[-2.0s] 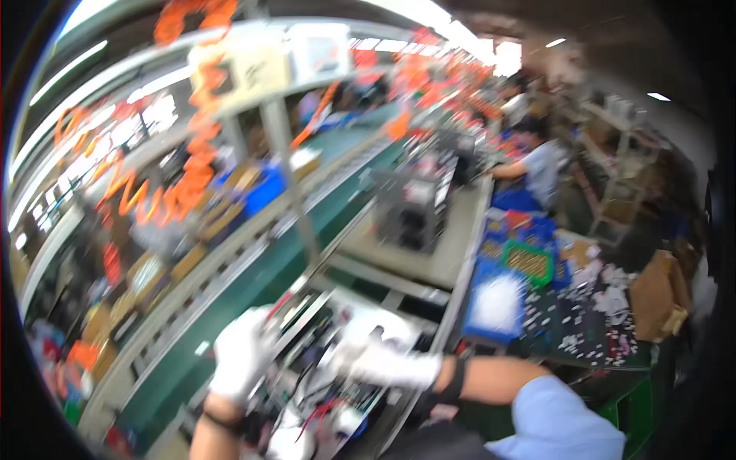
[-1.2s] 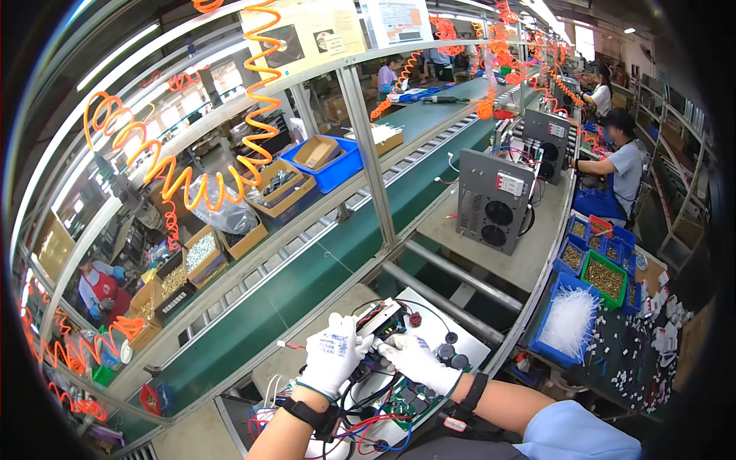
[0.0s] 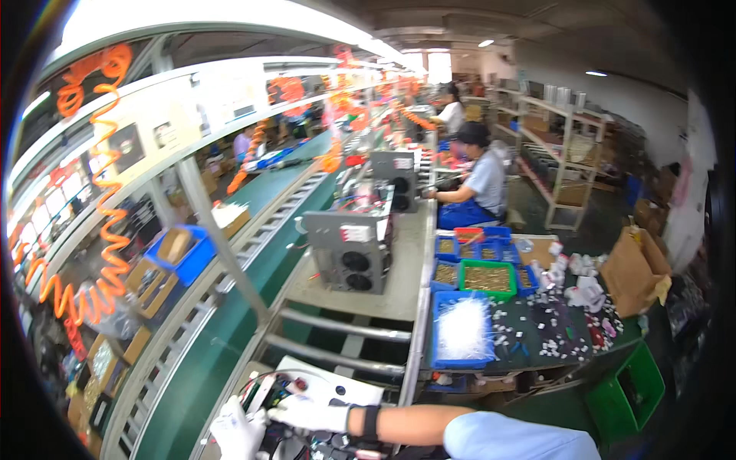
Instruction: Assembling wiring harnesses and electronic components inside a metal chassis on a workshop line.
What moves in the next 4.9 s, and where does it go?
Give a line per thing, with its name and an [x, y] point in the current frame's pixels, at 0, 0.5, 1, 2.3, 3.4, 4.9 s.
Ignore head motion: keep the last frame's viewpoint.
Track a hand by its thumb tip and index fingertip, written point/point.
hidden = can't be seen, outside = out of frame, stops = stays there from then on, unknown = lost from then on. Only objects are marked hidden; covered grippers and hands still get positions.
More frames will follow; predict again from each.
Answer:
red and black twisted wire with white connectors: [212, 438] [212, 405] [234, 445] [249, 398] [224, 394] [236, 401]
left hand: [264, 412]/[242, 400] [217, 425]/[208, 414] [296, 440]/[284, 436] [243, 408]/[240, 407] [232, 410]/[230, 403] [240, 423]/[221, 401]
right hand: [269, 413]/[279, 421] [287, 437]/[291, 428] [298, 401]/[292, 405] [279, 425]/[285, 415] [237, 400]/[233, 399] [239, 389]/[227, 387]

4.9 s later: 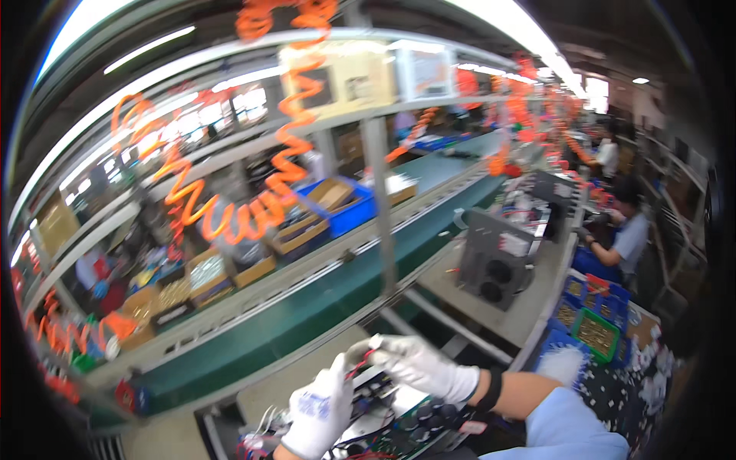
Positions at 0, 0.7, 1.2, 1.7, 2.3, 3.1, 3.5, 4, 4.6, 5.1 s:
red and black twisted wire with white connectors: [359, 365] [409, 387] [347, 361] [350, 297] [299, 352] [304, 359] stops
blue multicolour twisted wire with white connectors: hidden hidden hidden hidden hidden hidden hidden outside [270, 419] [291, 409]
left hand: [348, 386]/[342, 359] [401, 392]/[401, 398] [262, 446]/[266, 439] outside/[225, 456] outside/[228, 454] outside/[229, 452] [248, 458]/[235, 445] outside/[133, 442] [231, 438]/[228, 413] [306, 429]/[311, 417]
right hand: [371, 356]/[356, 348] [414, 390]/[406, 393] [321, 412]/[312, 402] [338, 359]/[335, 354] [329, 399]/[330, 397] [331, 400]/[333, 399] [335, 393]/[335, 387] outside/[193, 444] [303, 454]/[285, 434] [340, 425]/[322, 443]

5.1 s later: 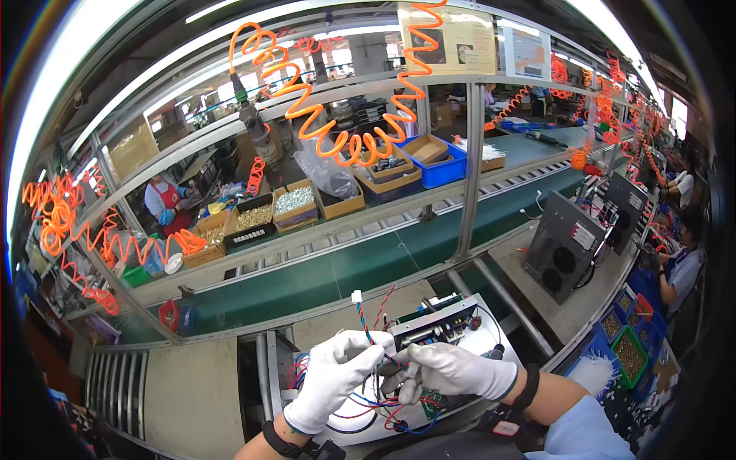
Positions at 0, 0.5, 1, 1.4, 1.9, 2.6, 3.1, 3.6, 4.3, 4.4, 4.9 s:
blue multicolour twisted wire with white connectors: [367, 329] [451, 236] [386, 321] [384, 325] [385, 325] [386, 321] [384, 316] [382, 342] [376, 336] [375, 336] [391, 348]
left hand: [377, 350]/[385, 339] [361, 304]/[367, 294] [393, 316]/[389, 326] [393, 315]/[391, 333] [397, 324]/[392, 333] [398, 319]/[398, 331] [400, 333]/[397, 349] [407, 375]/[396, 363] [372, 357]/[373, 358] [374, 370]/[374, 363] [308, 426]/[316, 410]
right hand: [409, 352]/[382, 371] [462, 259]/[460, 261] [408, 331]/[408, 334] [410, 333]/[414, 335] [410, 333]/[414, 335] [420, 327]/[419, 333] [390, 321]/[395, 327] [389, 339]/[388, 336] [381, 351]/[382, 348] [385, 351]/[387, 347] [399, 353]/[399, 344]

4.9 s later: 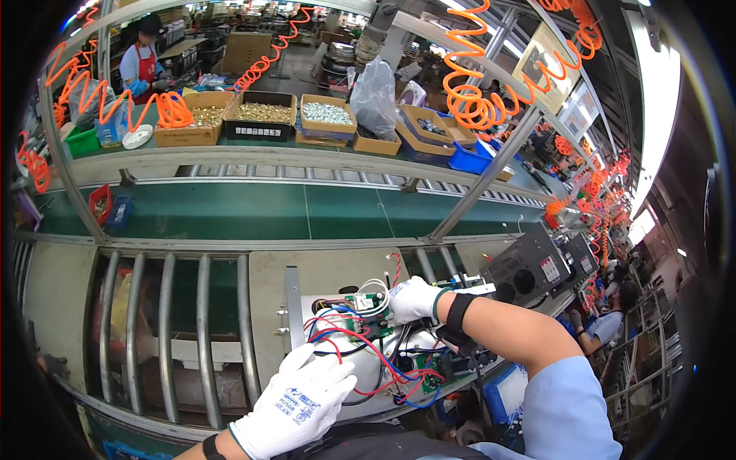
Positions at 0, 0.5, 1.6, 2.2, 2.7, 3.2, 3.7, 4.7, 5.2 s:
black clip-on ferrite core: hidden hidden hidden hidden outside [308, 407] [315, 361] [350, 333] [359, 345]
red and blue wire bundle: [362, 343] [362, 343] [362, 343] [362, 343] [362, 343] [362, 343] [378, 318] [420, 332] [429, 331]
left hand: [334, 404]/[349, 384] [337, 401]/[364, 383] outside outside outside [338, 413]/[326, 393] [331, 385]/[296, 347] [360, 350]/[349, 335] [353, 350]/[343, 320]
right hand: [403, 320]/[398, 309] [400, 320]/[400, 312] [392, 331]/[355, 305] [394, 334]/[380, 309] outside/[334, 447] [356, 382]/[345, 378] [384, 350]/[366, 343] [369, 338]/[364, 326] [370, 355]/[357, 337]

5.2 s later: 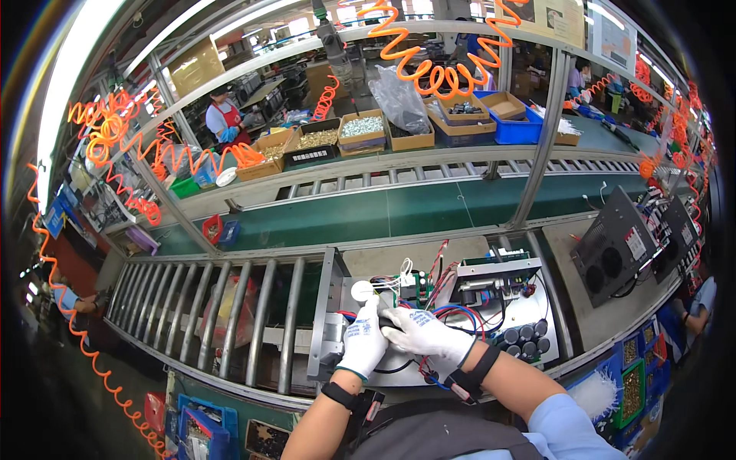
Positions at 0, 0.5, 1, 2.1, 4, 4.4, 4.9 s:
black clip-on ferrite core: [384, 321] [379, 313] stops
red and blue wire bundle: [443, 310] [385, 319] [445, 304] [395, 316] [426, 304] [453, 307] [443, 312]
left hand: [382, 326]/[374, 298] [372, 325]/[371, 297] [373, 309]/[370, 291] [370, 319]/[370, 294] [384, 348]/[386, 327] [431, 306]/[440, 293] [434, 318]/[443, 301]
right hand: [386, 329]/[383, 313] [393, 331]/[378, 315] [382, 324]/[381, 298] [386, 326]/[387, 315] [460, 302]/[456, 295] [468, 319]/[469, 316] [457, 308]/[448, 299]

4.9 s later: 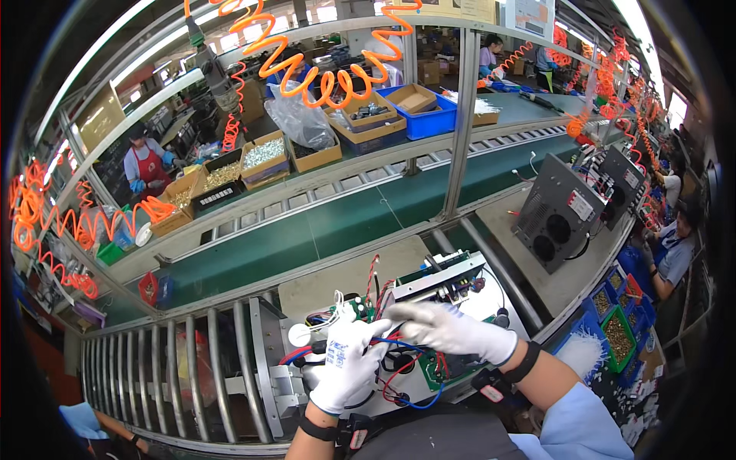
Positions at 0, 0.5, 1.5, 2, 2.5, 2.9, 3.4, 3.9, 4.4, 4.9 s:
red and blue wire bundle: [389, 340] [391, 340] [380, 341] [373, 343] [374, 337] [373, 350] [380, 345] [380, 345] hidden hidden
left hand: [382, 346]/[385, 328] [378, 343]/[386, 329] [358, 347]/[363, 329] [364, 357]/[362, 337] [414, 358]/[405, 361] [402, 374]/[394, 373] [420, 408]/[408, 401] [386, 398]/[387, 388] [397, 396]/[403, 381] [525, 414]/[530, 402]
right hand: [402, 334]/[391, 323] [395, 348]/[400, 357] [387, 327]/[378, 357] [395, 327]/[380, 345] [417, 390]/[420, 361] [420, 371]/[413, 365] [442, 406]/[440, 389] [416, 385]/[415, 383] [505, 453]/[505, 445] outside

